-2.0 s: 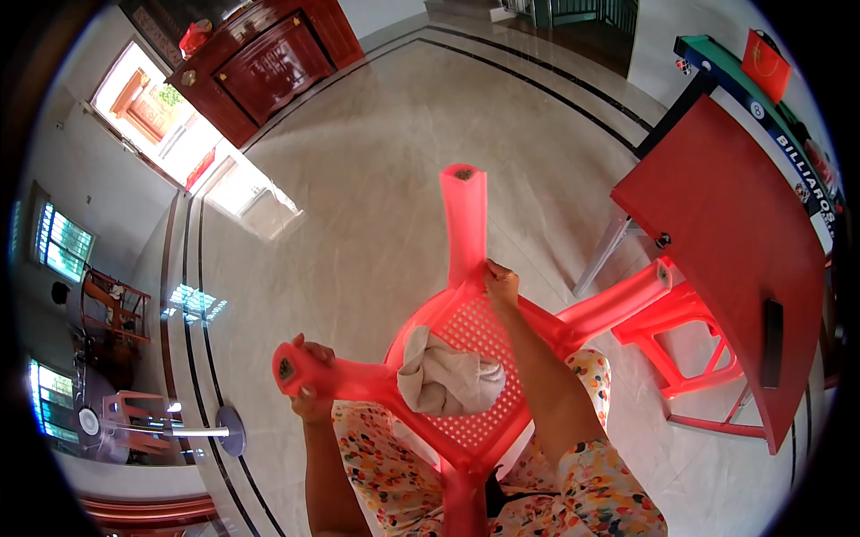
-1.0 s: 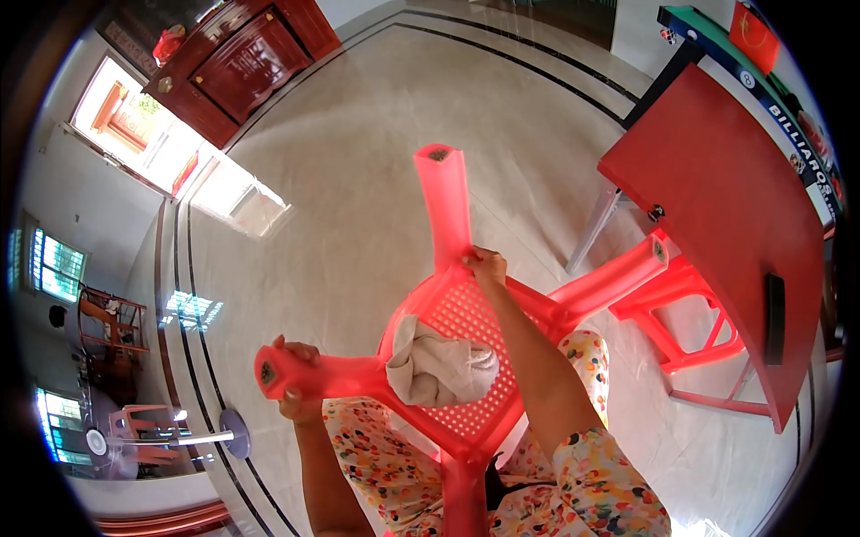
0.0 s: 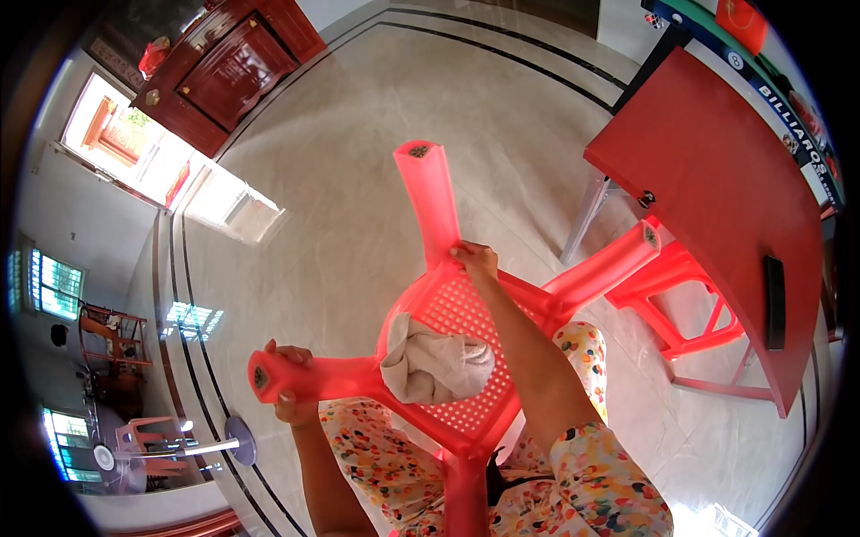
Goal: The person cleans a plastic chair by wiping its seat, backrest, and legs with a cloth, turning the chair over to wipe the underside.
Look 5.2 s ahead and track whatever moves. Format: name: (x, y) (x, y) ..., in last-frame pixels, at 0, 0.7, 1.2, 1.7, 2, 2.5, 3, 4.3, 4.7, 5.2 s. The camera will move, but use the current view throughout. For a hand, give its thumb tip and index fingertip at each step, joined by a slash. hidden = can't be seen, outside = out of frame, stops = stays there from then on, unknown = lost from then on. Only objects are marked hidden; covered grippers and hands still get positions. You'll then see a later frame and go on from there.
red plastic chair: (464, 353) (463, 353) (463, 354) (459, 350) (464, 355) (455, 356) (439, 363) (424, 373) (431, 376) (425, 371)
white cloth: (434, 362) (434, 362) (434, 362) (420, 364) (430, 357) (427, 222) (436, 262) (445, 320) (440, 325) (494, 312)
left hand: (286, 397)/(272, 338) (289, 398)/(273, 340) (289, 397)/(273, 341) (285, 398)/(270, 342) (287, 397)/(273, 341) (283, 397)/(271, 341) (288, 400)/(274, 344) (281, 396)/(267, 342) (281, 391)/(266, 340) (257, 380)/(247, 337)
right hand: (454, 251)/(457, 241) (444, 260)/(456, 241) (446, 260)/(458, 240) (422, 341)/(430, 315) (424, 365)/(427, 344) (421, 223)/(445, 202) (421, 251)/(447, 234) (435, 328)/(455, 271) (433, 343)/(436, 322) (495, 320)/(492, 301)

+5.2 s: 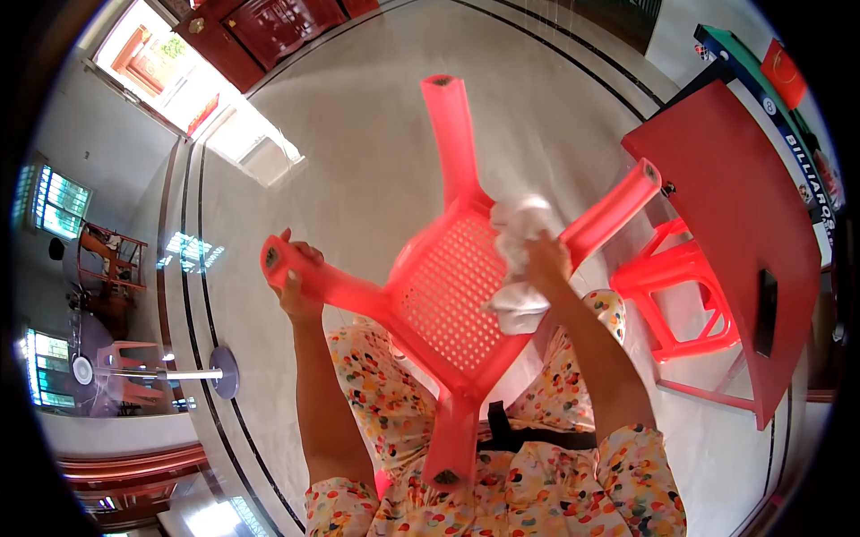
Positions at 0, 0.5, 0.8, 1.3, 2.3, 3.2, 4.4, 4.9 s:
white cloth: (520, 262) (451, 344) (428, 331) (492, 370) (455, 372) (588, 183) (568, 244) (531, 262)
left hand: (293, 270)/(289, 230) (301, 255)/(296, 223) (322, 249)/(317, 219) (321, 242)/(319, 210) (306, 228)/(304, 204) (293, 239)/(294, 210) (284, 242)/(285, 212) (298, 233)/(296, 205)
right hand: (519, 270)/(519, 252) (457, 364)/(455, 347) (417, 346)/(414, 322) (511, 369)/(495, 355) (481, 391)/(460, 379) (592, 214)/(591, 177) (580, 221)/(583, 194) (520, 289)/(525, 264)

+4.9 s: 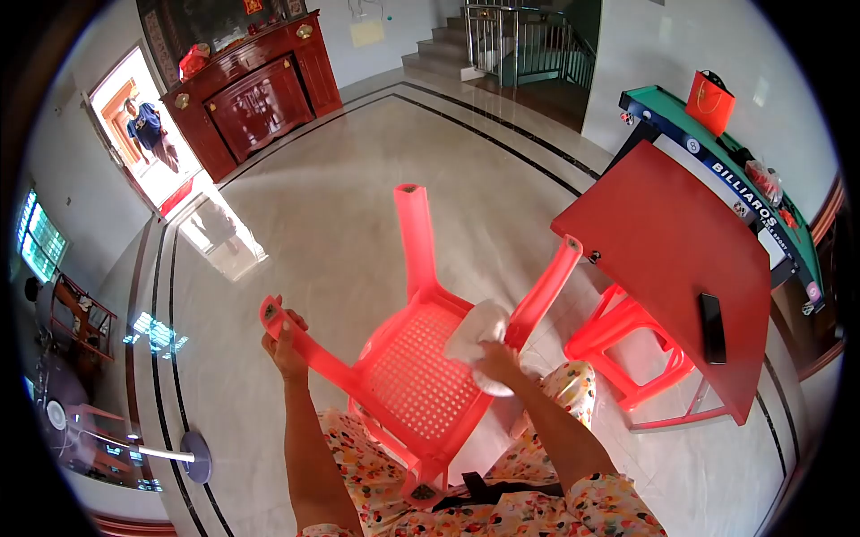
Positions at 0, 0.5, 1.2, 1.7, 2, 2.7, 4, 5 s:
red plastic chair: (426, 376) (425, 371) (422, 367) (417, 379) (416, 377) (432, 362) (465, 367) (467, 363)
white cloth: (480, 341) (477, 381) (429, 405) (473, 327) (468, 325) (423, 418) stops
left hand: (285, 322)/(281, 299) (277, 322)/(274, 300) (293, 320)/(288, 298) (301, 323)/(294, 298) (303, 324)/(296, 298) (282, 331)/(278, 300) (297, 299)/(302, 276) (295, 296)/(304, 272)
right hand: (475, 368)/(477, 346) (482, 367)/(476, 343) (430, 422)/(423, 403) (474, 316)/(472, 298) (459, 311)/(472, 294) (437, 298)/(444, 298) (474, 289)/(477, 283) (473, 286)/(478, 282)

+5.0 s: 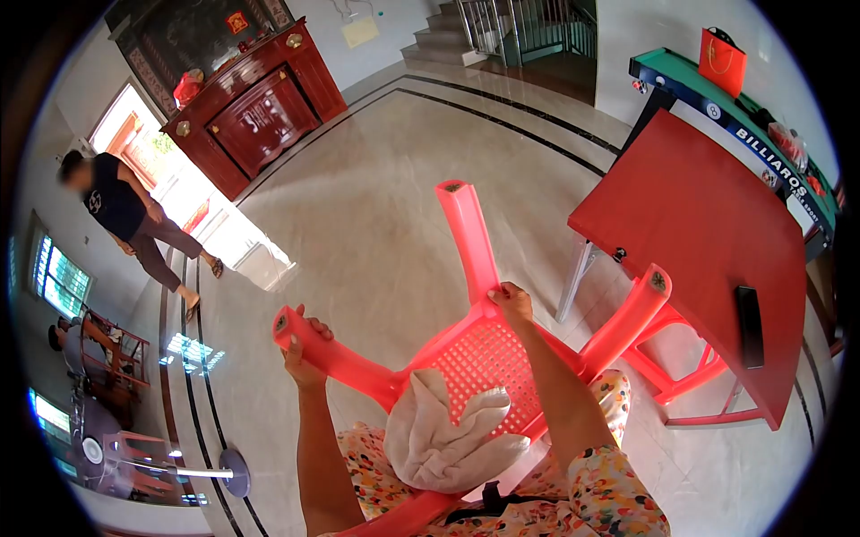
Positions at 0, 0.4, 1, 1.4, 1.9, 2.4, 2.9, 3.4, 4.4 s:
white cloth: (447, 436) (447, 436) (447, 436) (447, 436) (447, 436) (447, 436) (445, 437) (473, 378) (465, 374)
right hand: (490, 294)/(496, 288) (490, 294)/(498, 289) (491, 293)/(498, 289) (490, 297)/(496, 288) (490, 302)/(502, 283) (447, 376)/(459, 374) (416, 391)/(425, 383) (518, 291)/(516, 287) (490, 310)/(490, 309)

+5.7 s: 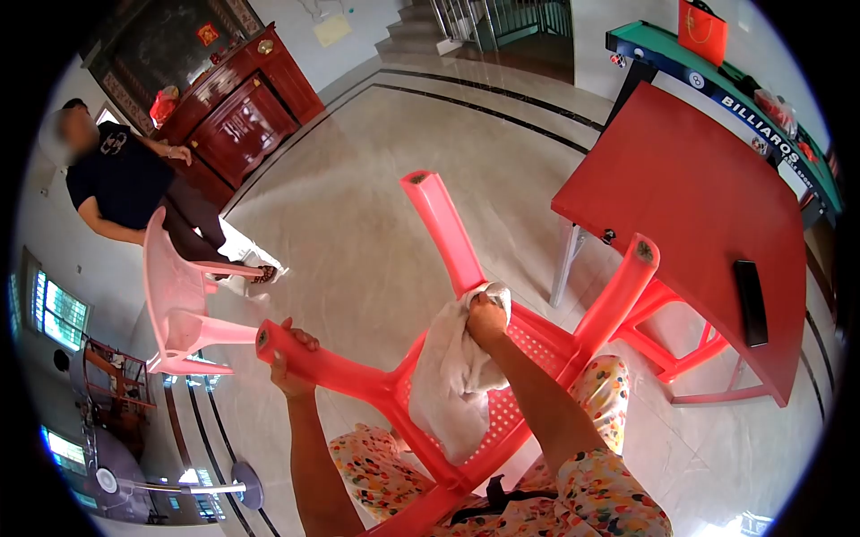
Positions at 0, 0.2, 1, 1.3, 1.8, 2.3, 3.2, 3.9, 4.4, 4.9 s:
red plastic chair: (477, 387) (480, 391) (478, 389) (477, 388) (470, 385) (470, 386) hidden (471, 391) (452, 402) (444, 403)
white cloth: (454, 369) (456, 370) (453, 366) (450, 369) (452, 363) (456, 372) (449, 358) (455, 364) (446, 315) (463, 337)
right hand: (474, 313)/(475, 304) (476, 317)/(472, 306) (453, 307)/(464, 299) (468, 301)/(473, 294) (464, 287)/(476, 287) (472, 310)/(473, 306) (461, 272)/(470, 279) (473, 282)/(471, 281) (431, 254)/(439, 232) (463, 286)/(473, 268)

